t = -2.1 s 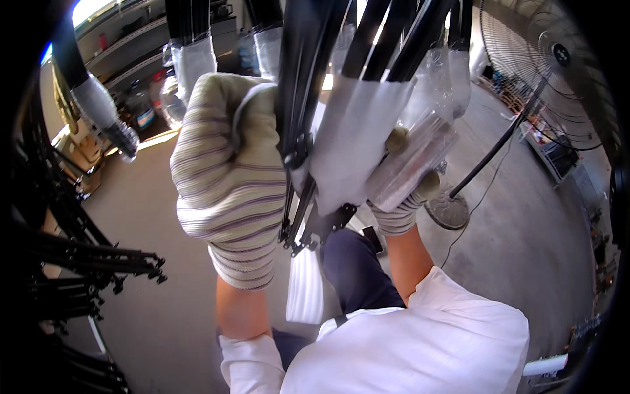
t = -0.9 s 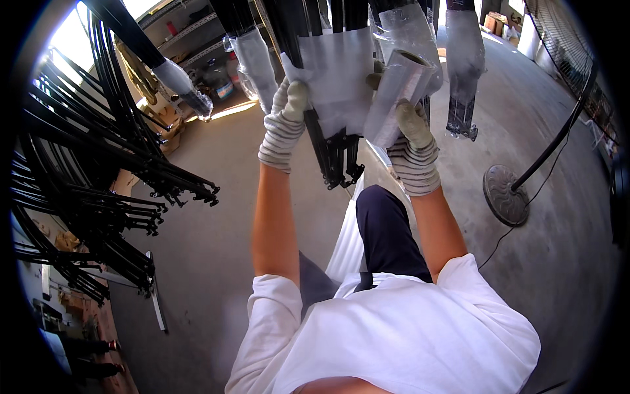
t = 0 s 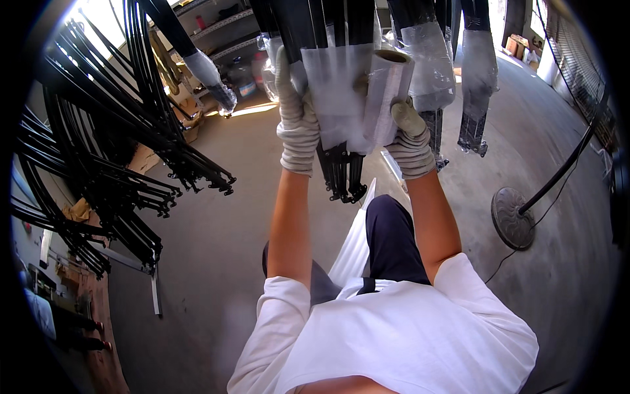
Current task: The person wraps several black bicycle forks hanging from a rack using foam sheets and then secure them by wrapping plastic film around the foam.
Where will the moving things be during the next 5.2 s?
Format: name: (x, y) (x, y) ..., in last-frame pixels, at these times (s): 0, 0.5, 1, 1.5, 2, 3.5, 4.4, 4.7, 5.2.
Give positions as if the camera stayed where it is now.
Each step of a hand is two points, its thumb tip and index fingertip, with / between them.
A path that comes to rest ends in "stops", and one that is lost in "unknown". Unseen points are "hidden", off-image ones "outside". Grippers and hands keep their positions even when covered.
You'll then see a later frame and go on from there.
roll of clear plastic film: (387, 97) (367, 96) (383, 96) (344, 94) (340, 91) (362, 87) (436, 64) (422, 47) hidden
bundle of black bicycle forks: (335, 84) (327, 83) (327, 83) (330, 69) (330, 69) (330, 69) (330, 69) (330, 69) (335, 70)
white foam sheet: (337, 97) (325, 93) (329, 93) (312, 71) stops
left hand: (313, 86)/(287, 60) (329, 115)/(308, 76) (327, 107)/(277, 71) (314, 102)/(320, 79) (313, 91)/(311, 77) (329, 76)/(329, 74) (289, 70)/(292, 65) (270, 65)/(277, 62) (259, 52)/(272, 51)
right hand: (391, 106)/(376, 88) (368, 106)/(359, 90) (397, 96)/(371, 79) (346, 120)/(342, 87) (330, 110)/(354, 76) (342, 67)/(357, 60) (429, 56)/(416, 43) (410, 39)/(409, 25) (346, 15)/(337, 12)

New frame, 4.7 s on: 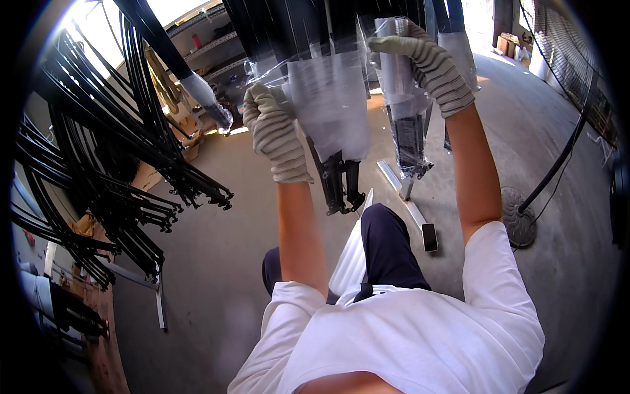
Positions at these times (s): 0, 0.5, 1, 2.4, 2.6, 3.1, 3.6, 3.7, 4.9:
roll of clear plastic film: (394, 57) hidden hidden (287, 61) (295, 71) (263, 104) (275, 108) (286, 101) (386, 94)
bundle of black bicycle forks: (328, 87) (312, 88) (314, 90) (308, 110) (317, 102) (302, 110) (302, 110) (315, 90) (323, 87)
white foam sheet: (331, 106) (331, 106) (331, 106) (310, 129) (319, 127) (306, 129) (309, 128) (323, 115) (326, 109)
left hand: (256, 87)/(263, 84) (246, 75)/(258, 74) (258, 64)/(283, 60) (275, 64)/(312, 52) (276, 72)/(310, 53) (257, 122)/(272, 89) (298, 130)/(273, 102) (313, 124)/(284, 91) (295, 32)/(341, 22)
right hand: (380, 51)/(381, 37) (319, 36)/(311, 34) (315, 55)/(300, 56) (305, 58)/(287, 65) (316, 56)/(300, 61) (301, 63)/(294, 57) (318, 31)/(310, 19) (335, 17)/(329, 7) (366, 96)/(366, 79)

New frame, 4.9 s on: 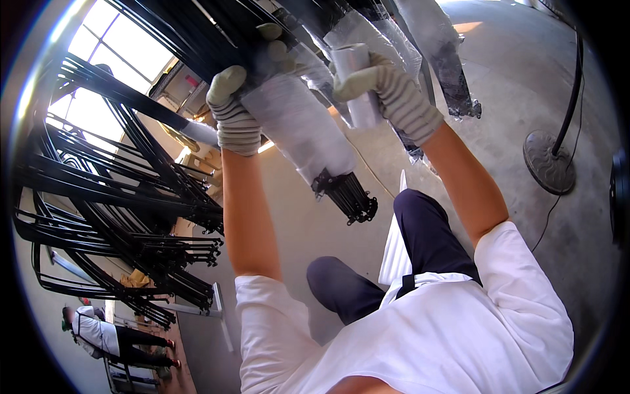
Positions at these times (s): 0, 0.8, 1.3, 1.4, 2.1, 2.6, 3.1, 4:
roll of clear plastic film: (356, 87) (306, 126) (243, 147) (231, 151) (229, 187) (240, 216) (310, 219) hidden
bundle of black bicycle forks: (285, 108) (266, 131) (266, 133) (266, 133) (258, 155) (266, 152) (264, 141) (268, 130)
white foam sheet: (298, 128) (274, 142) (274, 143) (274, 143) (262, 160) (269, 156) (267, 144) (271, 134)
left hand: (225, 76)/(271, 39) (195, 119)/(215, 96) (212, 139)/(206, 123) (227, 153)/(223, 138) (206, 184)/(224, 151) (261, 226)/(250, 199) (267, 223)/(252, 196) (254, 179)/(249, 169)
right hand: (334, 98)/(332, 78) (291, 115)/(277, 115) (259, 123)/(248, 122) (259, 123)/(248, 124) (260, 134)/(251, 125) (267, 126)/(263, 111) (297, 247)/(294, 211) (289, 162)/(282, 164)

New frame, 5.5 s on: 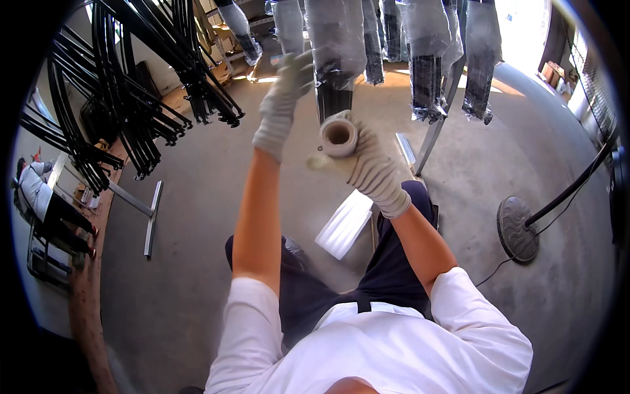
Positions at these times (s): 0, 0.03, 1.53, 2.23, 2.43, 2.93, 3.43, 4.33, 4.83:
roll of clear plastic film: (338, 138) (336, 144) (269, 76) (285, 106) (285, 107) (323, 118) (349, 154) (271, 126) (279, 165)
bundle of black bicycle forks: (335, 34) (334, 32) (307, 56) (321, 50) (320, 43) (320, 43) (331, 46) (314, 51) (314, 51)
white foam sheet: (335, 32) (334, 29) (306, 46) (321, 42) (320, 37) (320, 37) (331, 39) (314, 39) (314, 39)
left hand: (293, 61)/(302, 55) (305, 57)/(313, 51) (278, 87)/(282, 81) (266, 119)/(286, 102) (285, 119)/(288, 103) (313, 139)/(305, 110) (308, 63)/(331, 68) (288, 118)/(265, 114) (299, 172)/(280, 152)
right hand: (315, 161)/(328, 134) (313, 164)/(327, 138) (326, 63)/(302, 65) (321, 114)/(334, 82) (322, 124)/(341, 95) (303, 127)/(317, 103) (338, 164)/(341, 133) (297, 92)/(277, 98) (333, 126)/(326, 117)

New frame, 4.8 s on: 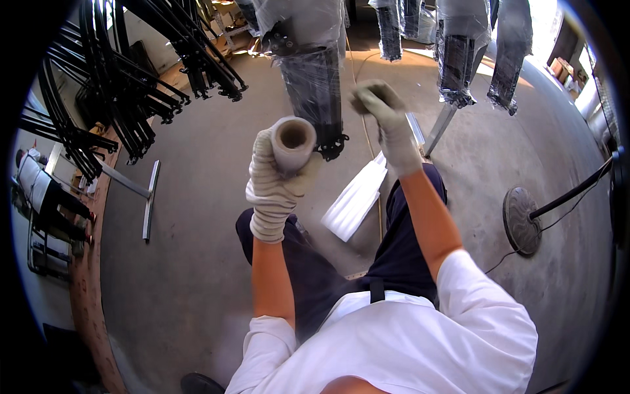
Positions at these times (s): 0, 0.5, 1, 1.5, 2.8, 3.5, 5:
roll of clear plastic film: (293, 145) (366, 147) (414, 155) hidden (313, 176) (365, 167) (327, 89)
bundle of black bicycle forks: (305, 30) (305, 30) (357, 37) (344, 43) (341, 73) stops
white foam sheet: (303, 18) (303, 18) (360, 23) (343, 29) hidden hidden hidden
left hand: (317, 153)/(295, 130) (301, 156)/(296, 118) (347, 69)/(361, 62) (346, 86)/(342, 69) (306, 184)/(304, 153) (345, 186)/(343, 159) (328, 106)/(326, 99)
right hand: (356, 102)/(347, 91) (339, 169)/(359, 135) (402, 166)/(398, 138) (332, 76)/(320, 77) (336, 94)/(308, 95) (352, 187)/(368, 156) (347, 94)/(334, 88)

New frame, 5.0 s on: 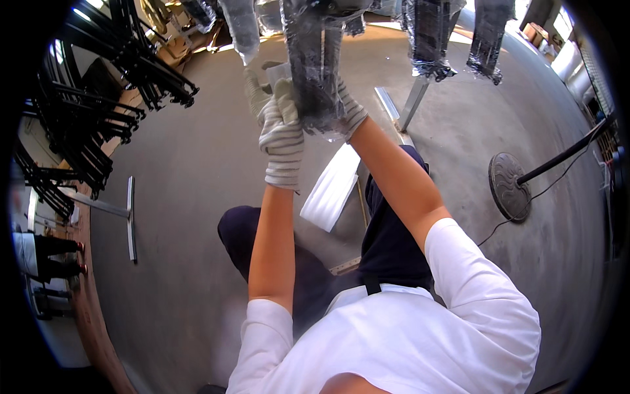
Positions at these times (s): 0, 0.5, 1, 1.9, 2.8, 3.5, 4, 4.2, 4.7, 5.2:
roll of clear plastic film: (280, 77) (276, 88) (274, 99) (296, 152) (267, 167) (265, 163) (286, 170) (358, 58) hidden hidden
bundle of black bicycle forks: (315, 34) outside outside (266, 74) (197, 30) (242, 9) (247, 6) (250, 6) (246, 10) (286, 5)
left hand: (281, 97)/(280, 88) (269, 100)/(276, 92) (267, 103)/(290, 87) (274, 169)/(286, 143) (264, 176)/(270, 148) (265, 180)/(268, 157) (257, 116)/(285, 98) (267, 92)/(301, 76) (262, 91)/(263, 83) (256, 83)/(249, 71)
right hand: (304, 79)/(288, 75) (301, 82)/(286, 78) (292, 118)/(309, 74) (294, 134)/(284, 97) (272, 150)/(268, 120) (294, 189)/(304, 138) (331, 180)/(320, 145) (367, 83)/(372, 50) (267, 95)/(258, 96) (295, 67)/(286, 45)

